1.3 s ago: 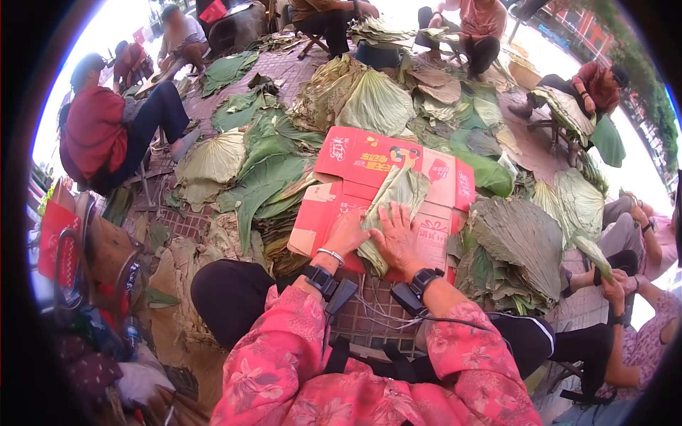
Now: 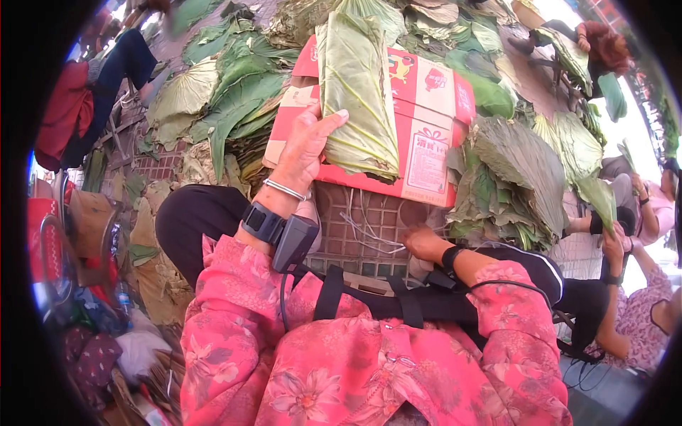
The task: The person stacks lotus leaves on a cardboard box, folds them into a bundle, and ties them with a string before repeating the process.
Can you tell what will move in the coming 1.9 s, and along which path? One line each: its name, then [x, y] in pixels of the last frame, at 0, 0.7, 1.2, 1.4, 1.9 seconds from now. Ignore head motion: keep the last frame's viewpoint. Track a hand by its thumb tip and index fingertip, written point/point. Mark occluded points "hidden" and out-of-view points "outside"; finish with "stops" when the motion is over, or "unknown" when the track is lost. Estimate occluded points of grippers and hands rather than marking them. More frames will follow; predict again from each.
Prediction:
folded lotus leaf bundle: [357, 98] [366, 107] [385, 142] [399, 133] [408, 119]
white string: hidden [375, 216] [511, 123] hidden hidden
left hand: [347, 114]/[348, 101] [341, 109]/[354, 107] [351, 142]/[388, 144] [363, 141]/[397, 142] [381, 143]/[390, 138]
right hand: [410, 246]/[410, 243] [394, 221]/[390, 223] [451, 146]/[450, 137] [449, 159]/[445, 152] [446, 130]/[442, 126]

